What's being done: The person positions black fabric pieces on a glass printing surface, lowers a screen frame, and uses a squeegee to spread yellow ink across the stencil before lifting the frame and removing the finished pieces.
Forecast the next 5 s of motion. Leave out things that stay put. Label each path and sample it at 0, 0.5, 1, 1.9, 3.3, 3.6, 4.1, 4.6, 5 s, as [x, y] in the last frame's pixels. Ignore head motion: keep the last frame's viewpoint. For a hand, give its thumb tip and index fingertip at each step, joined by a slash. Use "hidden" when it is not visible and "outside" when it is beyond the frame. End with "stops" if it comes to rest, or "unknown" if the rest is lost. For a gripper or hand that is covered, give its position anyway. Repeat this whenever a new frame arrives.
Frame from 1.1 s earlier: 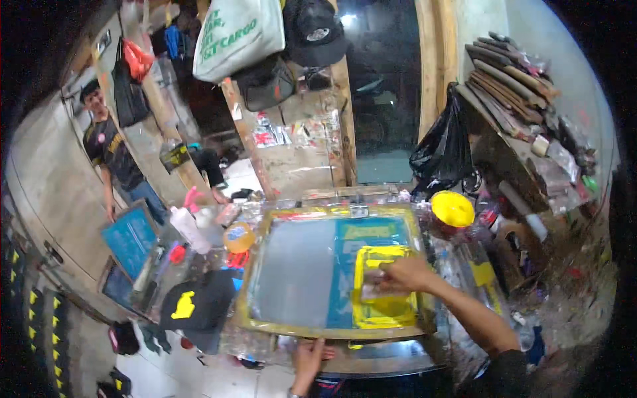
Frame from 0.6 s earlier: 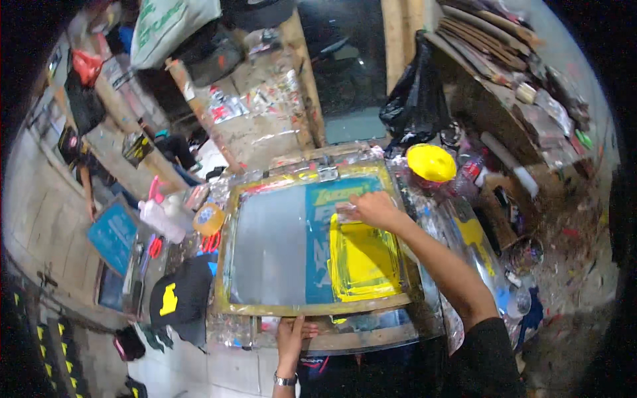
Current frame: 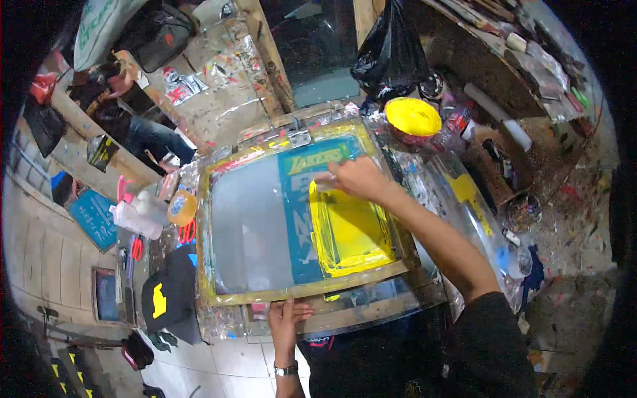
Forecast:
wooden screen printing frame: [296, 217] [296, 214] [290, 221] [237, 118] hidden [246, 116] [267, 194] [284, 223] [288, 220]
small squeegee: [331, 181] [336, 173] [345, 270] [300, 9] hidden hidden [306, 147] [343, 250] [337, 215]
black fabric piece: hidden hidden hidden [303, 243] [170, 252] stops
black fabric piece: hidden hidden hidden hidden [345, 230] [351, 232] [350, 252] hidden hidden
left hand: [289, 297]/[294, 299] [290, 296]/[297, 300] [287, 297]/[287, 297] [254, 255]/[248, 246] [328, 267]/[320, 241] [332, 270]/[324, 243] [263, 260]/[237, 242] [276, 299]/[276, 301] [276, 300]/[277, 302]
right hand: [335, 192]/[339, 180] [335, 187]/[340, 176] [351, 274]/[359, 254] [291, 11]/outside unknown

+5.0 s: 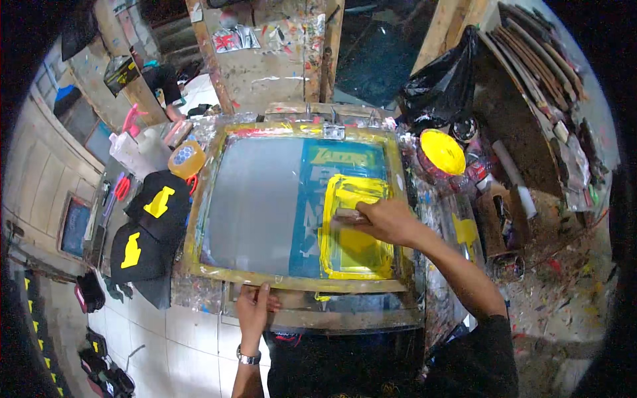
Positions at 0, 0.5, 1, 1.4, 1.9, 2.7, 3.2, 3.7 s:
wooden screen printing frame: [301, 206] [304, 205] [303, 204] [306, 203] [306, 206] [287, 98] [291, 73] [324, 116]
small squeegee: [352, 217] [346, 208] [360, 188] [355, 200] [356, 273] [397, 42] [403, 13] [402, 103]
black fabric piece: hidden hidden hidden hidden hidden [349, 233] [200, 238] [174, 191]
left hand: [266, 284]/[264, 286] [262, 286]/[262, 288] [262, 284]/[262, 287] [260, 284]/[259, 287] [260, 283]/[260, 285] [326, 203]/[321, 182] [167, 253]/[173, 255] [195, 200]/[188, 186]
right hand: [362, 228]/[366, 216] [347, 210]/[359, 200] [360, 196]/[367, 185] [353, 206]/[361, 196] [359, 277]/[368, 268] [390, 40]/[418, 41] [407, 13]/[421, 14] [386, 107]/[409, 99]

